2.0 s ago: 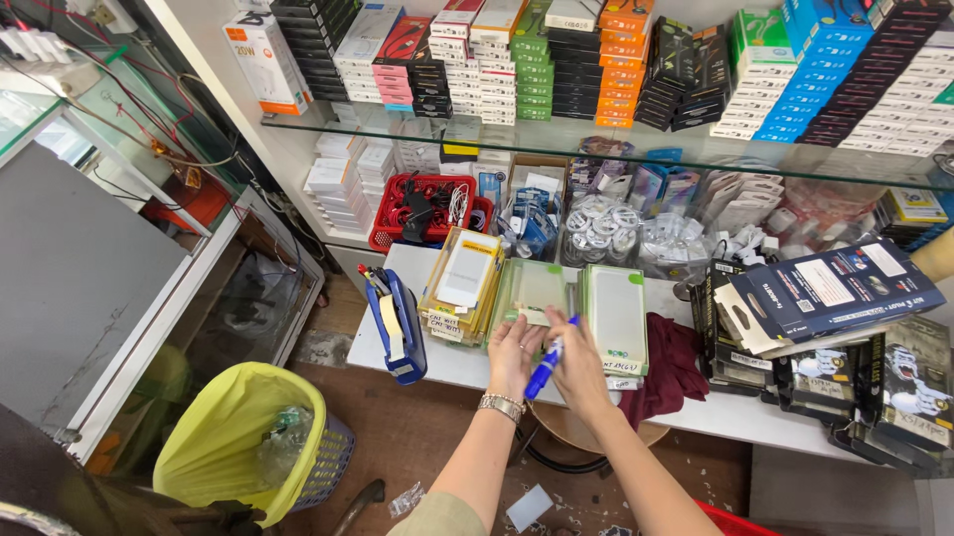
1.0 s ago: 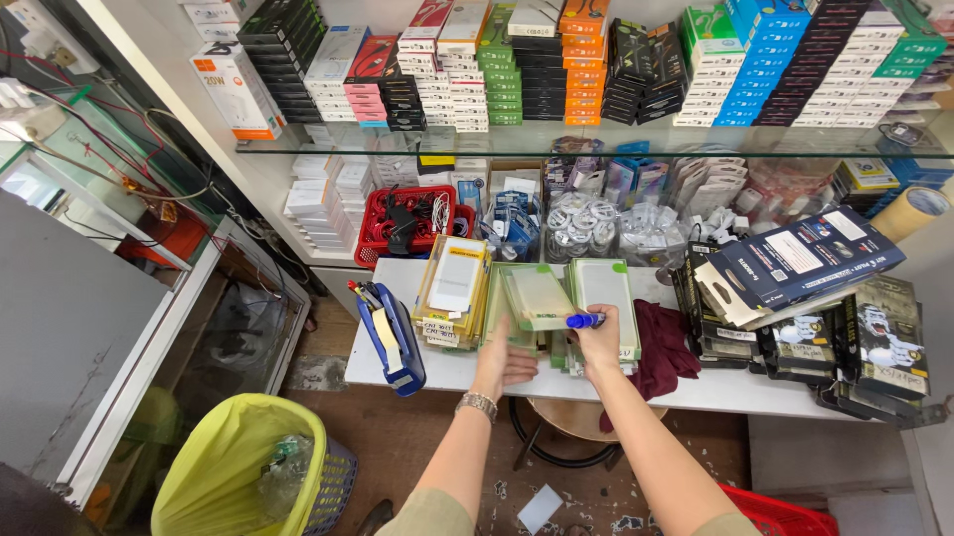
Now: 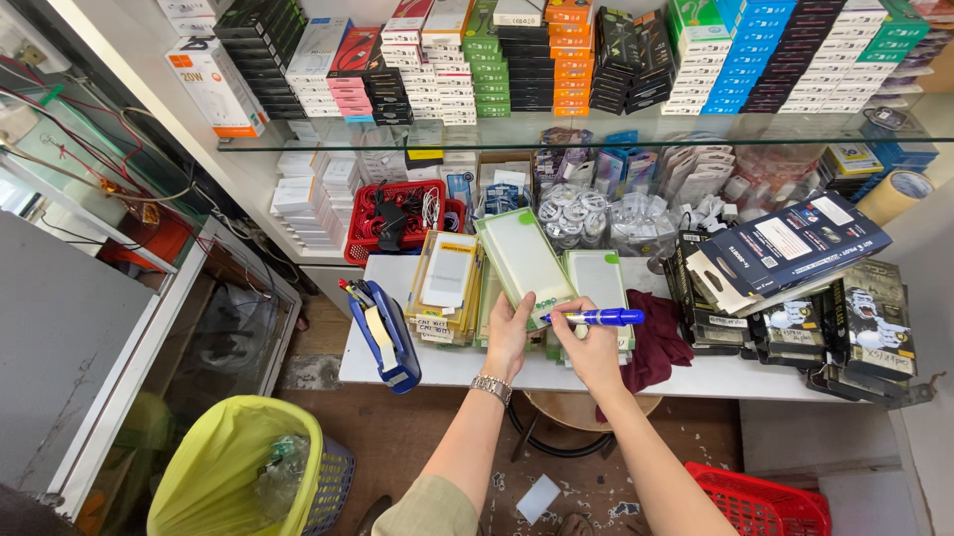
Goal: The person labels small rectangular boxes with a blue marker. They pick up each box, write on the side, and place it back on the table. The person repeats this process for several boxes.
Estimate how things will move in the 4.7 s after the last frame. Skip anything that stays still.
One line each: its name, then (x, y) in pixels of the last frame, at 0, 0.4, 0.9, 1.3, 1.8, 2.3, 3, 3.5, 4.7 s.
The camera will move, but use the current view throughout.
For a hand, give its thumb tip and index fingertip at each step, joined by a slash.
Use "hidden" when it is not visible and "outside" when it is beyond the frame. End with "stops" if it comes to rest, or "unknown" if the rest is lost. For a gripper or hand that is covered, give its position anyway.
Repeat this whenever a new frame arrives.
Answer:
left hand: (530, 293)/(530, 291) (526, 293)/(526, 288) (524, 294)/(523, 286) (522, 294)/(521, 288) (517, 292)/(516, 283) stops

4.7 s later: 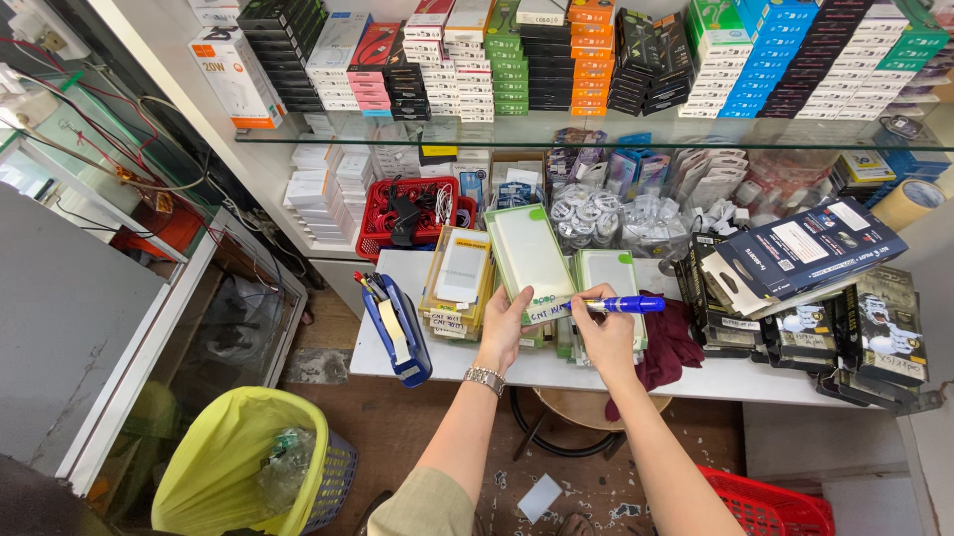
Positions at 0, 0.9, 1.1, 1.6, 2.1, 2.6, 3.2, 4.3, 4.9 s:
blue marker: (617, 304) (620, 303) (622, 302) (625, 301) (655, 316) (661, 316) (664, 309) (653, 313) (638, 299)
green-edged flat box with white insert: (531, 261) (530, 261) (528, 261) (528, 262) (567, 274) (589, 275) (611, 280) (609, 293) (595, 285)
left hand: (530, 289)/(530, 279) (528, 287)/(529, 279) (528, 286)/(529, 279) (527, 285)/(530, 279) (563, 295)/(565, 290) (584, 299)/(587, 295) (596, 301)/(567, 284) (584, 311)/(563, 299) (574, 304)/(568, 300)
right hand: (575, 299)/(580, 303) (578, 298)/(583, 302) (578, 296)/(583, 301) (585, 294)/(589, 297) (630, 301)/(634, 286) (629, 311)/(638, 289) (645, 304)/(653, 286) (635, 308)/(646, 296) (614, 295)/(625, 288)

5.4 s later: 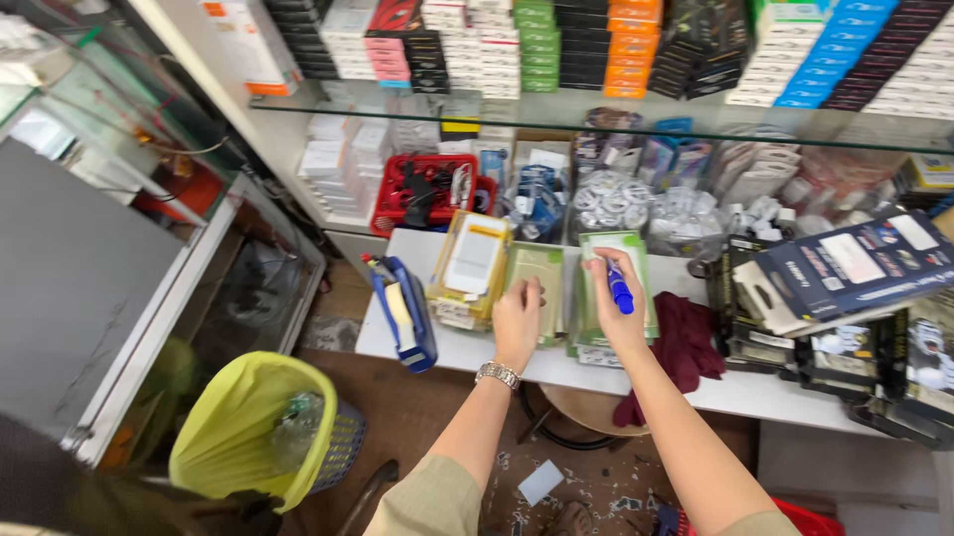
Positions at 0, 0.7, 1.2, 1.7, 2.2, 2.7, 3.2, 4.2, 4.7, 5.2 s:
blue marker: (619, 287) (410, 351) (404, 348) (432, 376) (441, 367) (470, 372) (555, 385) (612, 321) (564, 315) (559, 316)
strip of masking tape: hidden hidden hidden (418, 361) (418, 358) (446, 360) (523, 372) (579, 320) (537, 318) (531, 315)
left hand: (535, 283)/(539, 295) (410, 364)/(394, 336) (399, 358)/(386, 336) (405, 361)/(392, 337) (400, 363)/(405, 350) (439, 349)/(434, 341) (518, 360)/(520, 359) (515, 322)/(517, 319) (519, 319)/(517, 310) (523, 319)/(520, 310)
right hand: (594, 266)/(597, 257) (414, 343)/(406, 333) (414, 353)/(407, 331) (426, 367)/(438, 358) (432, 357)/(448, 354) (457, 362)/(473, 356) (535, 377)/(552, 364) (586, 316)/(598, 300) (544, 312)/(554, 295) (538, 316)/(553, 296)

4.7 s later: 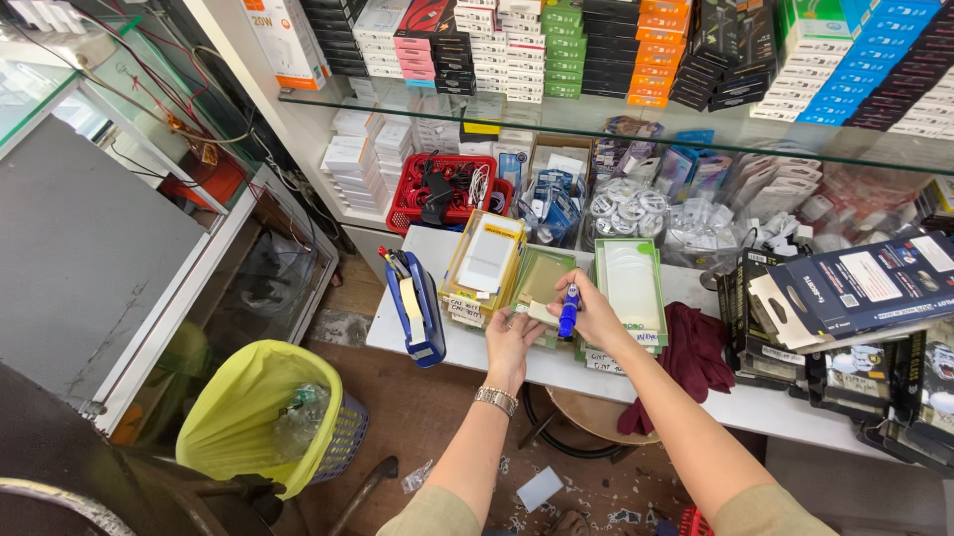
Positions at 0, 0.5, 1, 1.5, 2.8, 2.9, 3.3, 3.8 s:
blue marker: (568, 311) (564, 311) (559, 309) (563, 335) (602, 300) (611, 304) (677, 337) (649, 329)
green-edged flat box with tan insert: (543, 287) (543, 287) (543, 287) (543, 287) (554, 286) (554, 291) (571, 264) (564, 262)
strip of masking tape: (541, 313) (536, 310) (534, 310) (542, 310) (559, 313) (567, 319) (591, 313) (583, 316)
left hand: (524, 313)/(522, 305) (527, 313)/(525, 305) (537, 309)/(528, 310) (530, 305)/(532, 310) (502, 298)/(536, 326) (521, 287)/(544, 299) (557, 276)/(560, 265) (555, 277)/(556, 266)
right hand: (549, 307)/(560, 291) (543, 310)/(558, 292) (541, 315)/(556, 292) (557, 334)/(557, 313) (584, 295)/(599, 281) (590, 299)/(604, 286) (634, 314)/(623, 303) (592, 322)/(597, 319)

